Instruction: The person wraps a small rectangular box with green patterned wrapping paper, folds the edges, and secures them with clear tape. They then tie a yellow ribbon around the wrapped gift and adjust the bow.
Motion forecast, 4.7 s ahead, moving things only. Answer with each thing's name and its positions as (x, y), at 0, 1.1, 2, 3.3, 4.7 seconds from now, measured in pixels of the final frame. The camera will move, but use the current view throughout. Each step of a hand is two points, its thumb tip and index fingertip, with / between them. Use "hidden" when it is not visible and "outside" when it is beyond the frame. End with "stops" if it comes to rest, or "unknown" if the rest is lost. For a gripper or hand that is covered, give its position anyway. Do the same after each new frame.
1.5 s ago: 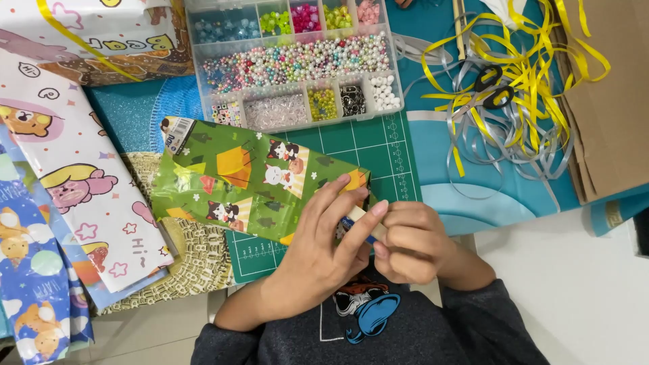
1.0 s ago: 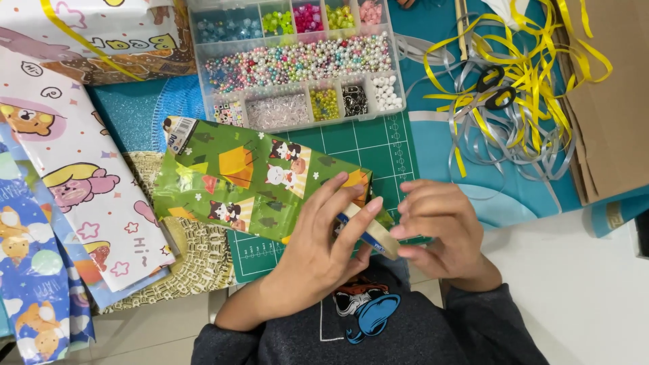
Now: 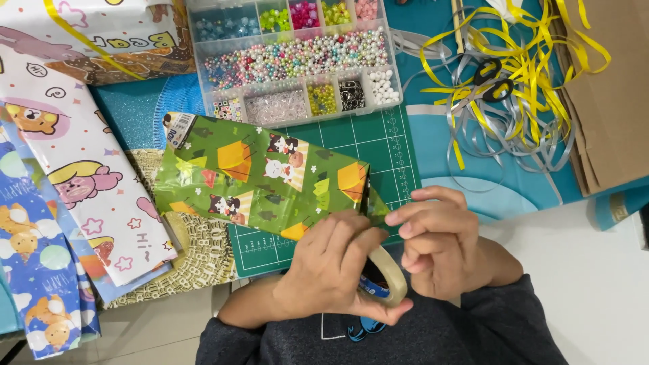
roll of clear tape: (379, 276) (372, 291) (352, 257) (333, 258) (366, 245)
black-handled scissors: (487, 83) (487, 83) (487, 87) (413, 218) (460, 115)
left hand: (411, 313)/(380, 232) (388, 318)/(390, 223) (345, 288)/(337, 192) (359, 279)/(350, 182) (399, 274)/(302, 219)
right hand: (427, 262)/(406, 254) (391, 226)/(391, 221) (501, 93)/(479, 80) (427, 256)/(389, 212) (404, 278)/(370, 249)

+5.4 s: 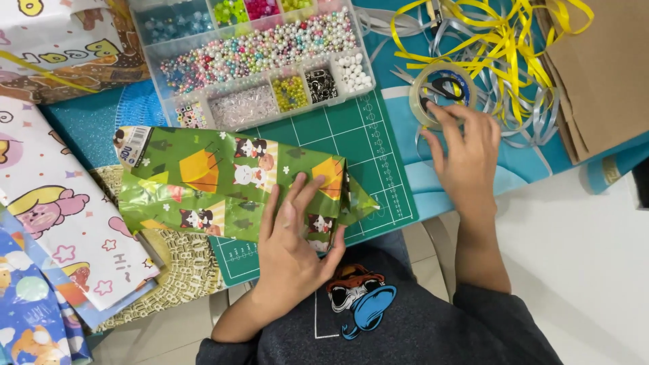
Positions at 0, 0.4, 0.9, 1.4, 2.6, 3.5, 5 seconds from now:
left hand: (342, 222)/(295, 209) (329, 214)/(305, 198) (338, 208)/(327, 191) (349, 213)/(329, 195) (330, 206)/(317, 189) (329, 207)/(315, 190) (328, 207)/(305, 185)
right hand: (422, 128)/(430, 105) (346, 233)/(345, 192) (342, 207)/(344, 205) (339, 205)/(335, 203) (337, 181)/(331, 182) (334, 205)/(329, 180) (337, 205)/(344, 202)

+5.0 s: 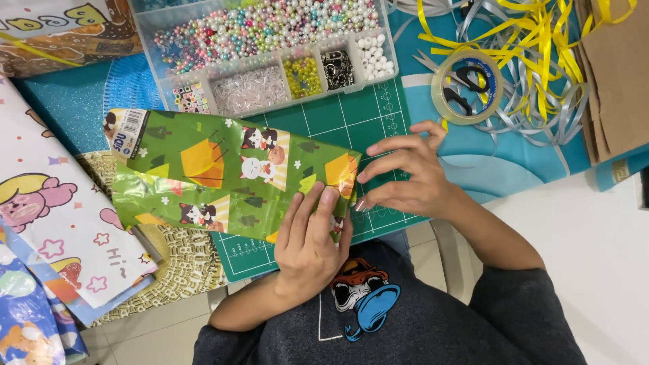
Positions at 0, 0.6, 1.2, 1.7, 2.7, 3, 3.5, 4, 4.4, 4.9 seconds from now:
box wrapped in green patterned paper: (243, 178) (244, 180) (246, 182) (244, 181) (258, 197) (289, 166) (330, 179) (299, 192) (291, 184) (294, 176)
left hand: (345, 209)/(325, 188) (347, 209)/(326, 191) (346, 207)/(331, 212) (348, 210)/(333, 214) (294, 260)/(228, 260) (241, 295)/(192, 244) (299, 268)/(210, 220) (264, 265)/(195, 185) (242, 241)/(223, 218) (355, 231)/(308, 149)
right hand: (354, 206)/(361, 203) (345, 199)/(352, 194) (329, 184)/(344, 185) (328, 184)/(321, 163) (302, 171)/(305, 157) (351, 176)/(340, 115) (349, 231)/(363, 245) (354, 274)/(332, 236) (453, 177)/(457, 149) (399, 176)/(402, 175)

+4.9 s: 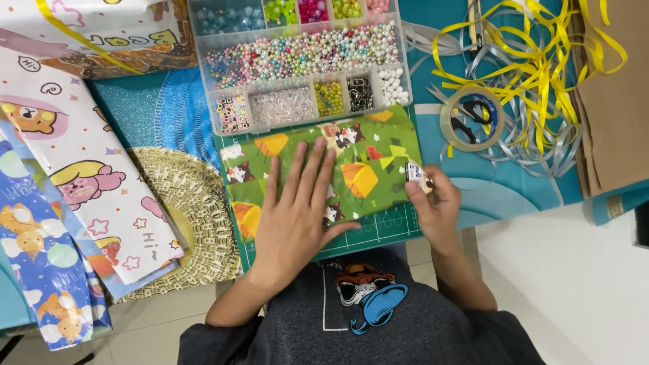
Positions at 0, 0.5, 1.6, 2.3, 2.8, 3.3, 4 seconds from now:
box wrapped in green patterned paper: (314, 174) (309, 174) (303, 178) (302, 181) (302, 179) (302, 177) (306, 183)
left hand: (366, 229)/(331, 150) (360, 221)/(326, 145) (375, 227)/(370, 165) (371, 219)/(362, 173) (354, 209)/(364, 188) (354, 205)/(365, 187) (359, 215)/(365, 195)
right hand: (409, 184)/(411, 184) (401, 165)/(402, 181) (377, 161)/(390, 163) (367, 161)/(385, 163) (387, 180)/(391, 176) (370, 211)/(374, 204) (428, 194)/(426, 189)

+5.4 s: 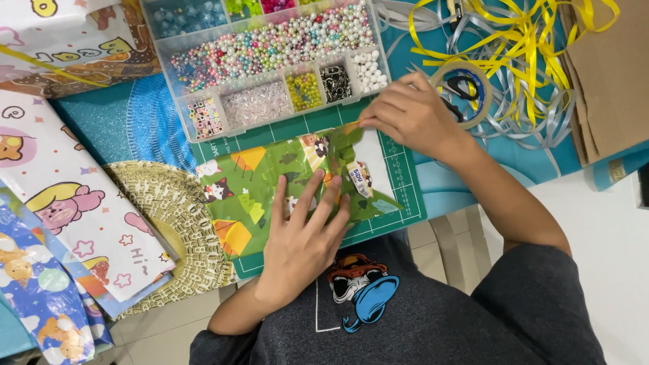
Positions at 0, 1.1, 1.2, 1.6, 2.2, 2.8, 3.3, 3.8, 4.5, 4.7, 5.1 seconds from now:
box wrapped in green patterned paper: (289, 191) (283, 193) (282, 192) (283, 191) (282, 189) (280, 187) (271, 191) stops
left hand: (347, 216)/(345, 200) (352, 214)/(342, 199) (358, 220)/(347, 199) (357, 218)/(345, 200) (348, 211)/(341, 216) (348, 208)/(336, 206) (335, 216)/(333, 207) (327, 215)/(329, 189) (328, 213)/(327, 188) (329, 209)/(328, 185) (325, 208)/(327, 187)
right hand: (357, 121)/(364, 116) (370, 204)/(372, 195) (370, 203)/(375, 198) (366, 218)/(371, 204) (362, 189)/(368, 183) (357, 190)/(359, 178) (342, 193)/(346, 188) (337, 183)/(342, 180) (337, 184)/(344, 185) (336, 181)/(343, 180) (335, 191)/(351, 163)

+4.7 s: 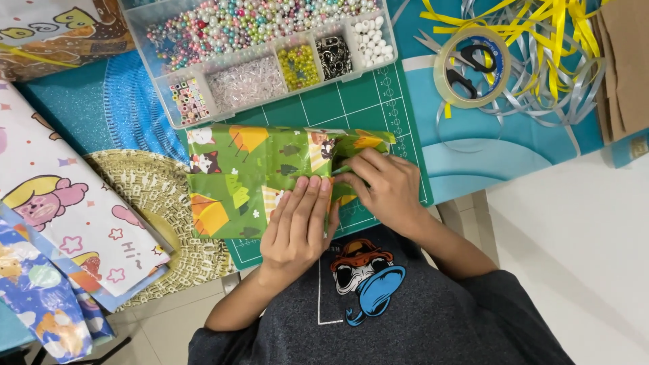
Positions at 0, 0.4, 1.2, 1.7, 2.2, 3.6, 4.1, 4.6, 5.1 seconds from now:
left hand: (331, 201)/(330, 176) (327, 201)/(329, 178) (327, 195)/(330, 175) (328, 195)/(330, 176) (326, 195)/(328, 176) (334, 183)/(341, 167) (332, 184)/(338, 167) (334, 183)/(341, 175) (333, 180)/(337, 179)
right hand: (339, 168)/(346, 167) (338, 179)/(355, 149) (354, 211)/(351, 201) (343, 246)/(342, 177) (340, 237)/(346, 161) (345, 160)/(353, 135) (352, 145)/(343, 137) (360, 153)/(367, 119) (349, 171)/(347, 177)

